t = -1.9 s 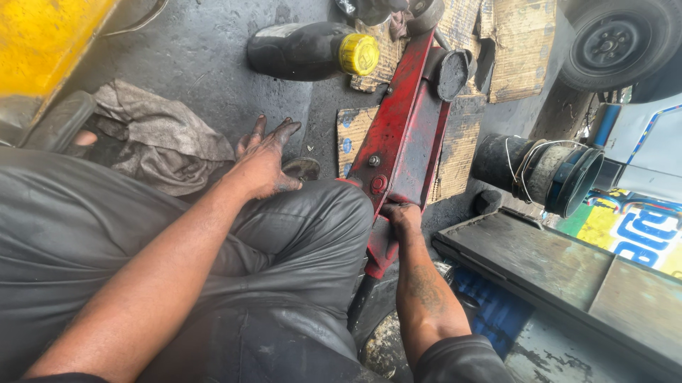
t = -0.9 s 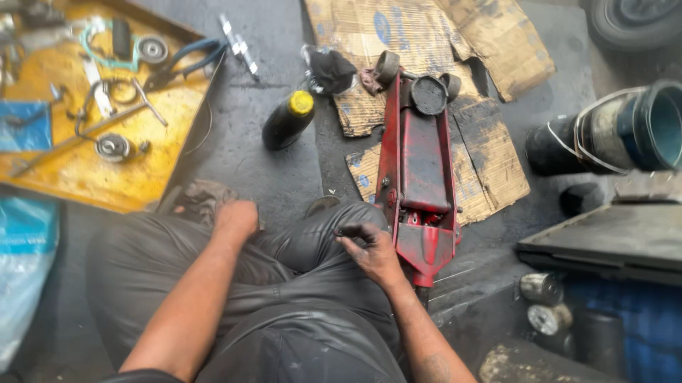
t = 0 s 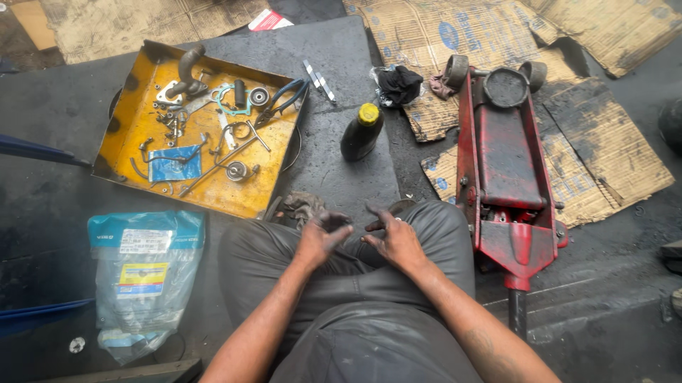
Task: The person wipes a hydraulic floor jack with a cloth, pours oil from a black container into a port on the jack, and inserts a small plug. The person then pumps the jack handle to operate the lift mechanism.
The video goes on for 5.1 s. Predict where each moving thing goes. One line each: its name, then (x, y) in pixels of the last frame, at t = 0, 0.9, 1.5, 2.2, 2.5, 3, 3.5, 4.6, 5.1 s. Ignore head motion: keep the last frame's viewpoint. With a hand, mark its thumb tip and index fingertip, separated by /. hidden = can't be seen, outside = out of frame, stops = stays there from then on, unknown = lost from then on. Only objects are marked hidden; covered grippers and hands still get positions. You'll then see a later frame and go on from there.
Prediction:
dirty grey cloth: (299, 207) (341, 211) (346, 207) (413, 196) (441, 193) (437, 180) (424, 183) (431, 181) (430, 178)
left hand: (351, 230)/(348, 221) (318, 176)/(318, 166) (343, 219)/(335, 217) (402, 232)/(415, 194) (432, 209)/(445, 186) (483, 210)/(475, 211) (467, 209)/(457, 210) (475, 208)/(477, 209) (462, 207)/(458, 211)
right hand: (365, 240)/(371, 205) (356, 211)/(358, 207) (356, 207)/(359, 199) (429, 260)/(423, 232) (535, 221)/(538, 216) (522, 215)/(528, 204) (518, 215)/(524, 205) stops

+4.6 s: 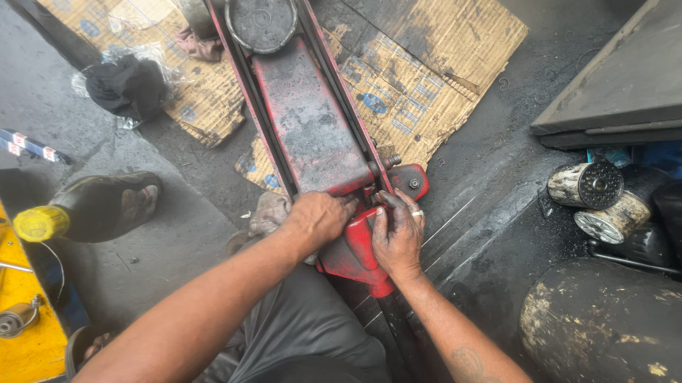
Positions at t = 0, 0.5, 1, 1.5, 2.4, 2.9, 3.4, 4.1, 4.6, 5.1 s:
black oil bottle: (101, 206) (101, 206) (101, 206) (101, 206) (183, 335) outside outside outside outside (294, 326)
yellow bottle cap: (39, 223) (39, 223) (39, 223) (39, 223) (107, 377) outside outside outside outside outside
dirty grey cloth: (269, 216) (265, 212) (225, 250) (197, 283) stops
left hand: (339, 214)/(349, 205) (324, 221)/(327, 222) (221, 256)/(220, 246) (134, 241)/(57, 250) (182, 373)/(147, 307) outside outside outside outside outside
right hand: (379, 211)/(382, 196) (380, 210)/(383, 195) (384, 211)/(387, 194) (378, 218)/(385, 217) (298, 319)/(299, 263) (328, 373)/(326, 299) (314, 371)/(310, 334) outside/(292, 337) (277, 357)/(285, 319) (285, 357)/(297, 298)

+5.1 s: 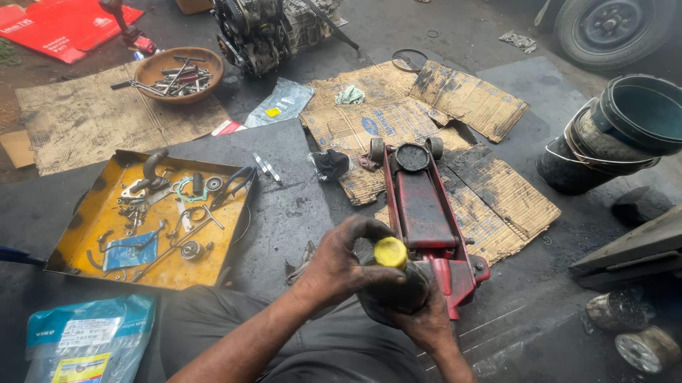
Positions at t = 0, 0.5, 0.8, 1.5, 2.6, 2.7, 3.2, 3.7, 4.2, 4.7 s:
black oil bottle: (396, 287) (394, 288) (401, 295) (391, 292) (422, 301) (423, 296) (448, 287) (387, 269) (353, 258) (368, 236)
yellow bottle cap: (390, 253) (379, 250) (299, 212) (293, 240) stops
left hand: (402, 280)/(391, 237) (386, 278)/(397, 234) (300, 209)/(297, 206) (316, 242)/(308, 219) (438, 367)/(435, 270) (447, 365)/(418, 253) (436, 345)/(430, 254) (352, 286)/(339, 243) (317, 233)/(343, 233) (337, 206)/(344, 215)
right hand: (383, 309)/(405, 268) (381, 312)/(400, 273) (393, 321)/(410, 288) (384, 316)/(400, 266) (458, 322)/(464, 266) (460, 320)/(455, 264) (417, 322)/(436, 273) (385, 301)/(419, 257) (439, 297)/(457, 271) (476, 259)/(480, 263)

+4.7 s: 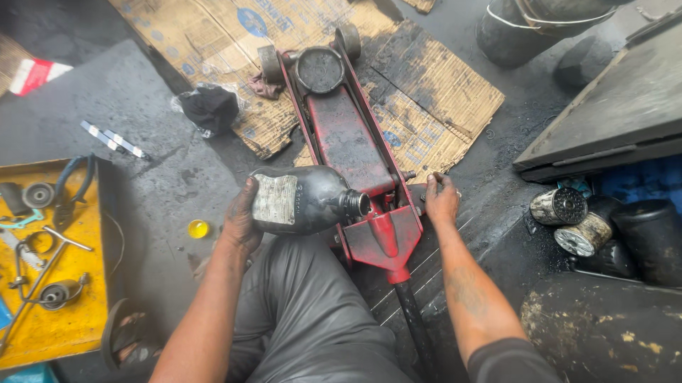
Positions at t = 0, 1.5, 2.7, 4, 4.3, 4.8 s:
black oil bottle: (304, 199) (303, 188) stops
left hand: (251, 181)/(269, 181) (271, 162)/(274, 164) (276, 159)/(277, 160) stops
right hand: (431, 178)/(437, 178) (411, 163)/(412, 176) (409, 169)/(411, 182) stops

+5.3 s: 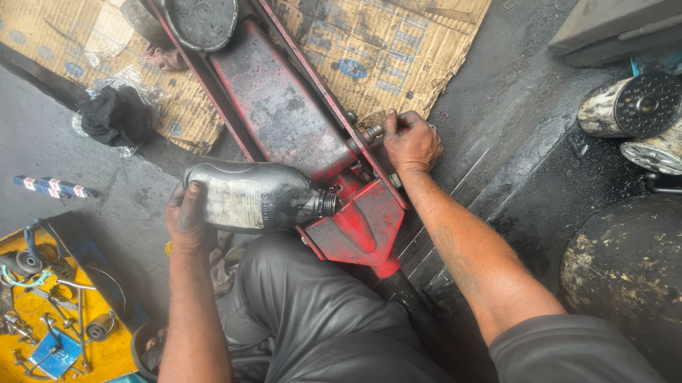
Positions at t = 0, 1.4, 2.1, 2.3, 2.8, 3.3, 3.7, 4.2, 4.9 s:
black oil bottle: (254, 196) (253, 196) (253, 195) (253, 196) (252, 196) (255, 194) (255, 192) (250, 199) (131, 279)
left hand: (196, 186)/(202, 174) (197, 182)/(206, 171) (194, 183)/(206, 172) (193, 182)/(205, 172) (193, 182)/(205, 173) (196, 181)/(209, 168) (195, 179)/(209, 165) (183, 191)/(211, 175) (49, 313)/(85, 258)
right hand: (389, 114)/(397, 126) (391, 115)/(396, 123) (391, 116)/(397, 123) (391, 115)/(397, 123) (392, 116)/(397, 122) (394, 116)/(399, 123) (395, 114)/(399, 121) (393, 109)/(399, 111) (405, 156)/(383, 151)

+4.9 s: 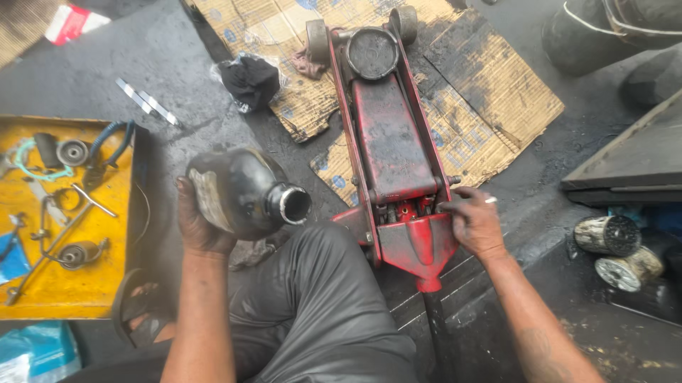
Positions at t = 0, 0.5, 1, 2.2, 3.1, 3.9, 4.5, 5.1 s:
black oil bottle: (243, 193) (227, 192) (223, 192) (202, 194) (212, 218) (449, 340) outside hidden
dirty grey cloth: (252, 252) (252, 252) (252, 252) (252, 252) (271, 254) (280, 359) (280, 359) hidden
left hand: (177, 181)/(214, 157) (150, 186)/(191, 158) (147, 186)/(187, 159) (132, 203)/(172, 164) (141, 230)/(181, 190) outside/(361, 343) outside unknown
right hand: (460, 210)/(448, 199) (424, 197)/(412, 185) (423, 192)/(400, 191) (341, 236)/(349, 226) (277, 279)/(279, 245) (415, 382)/(474, 310) outside unknown

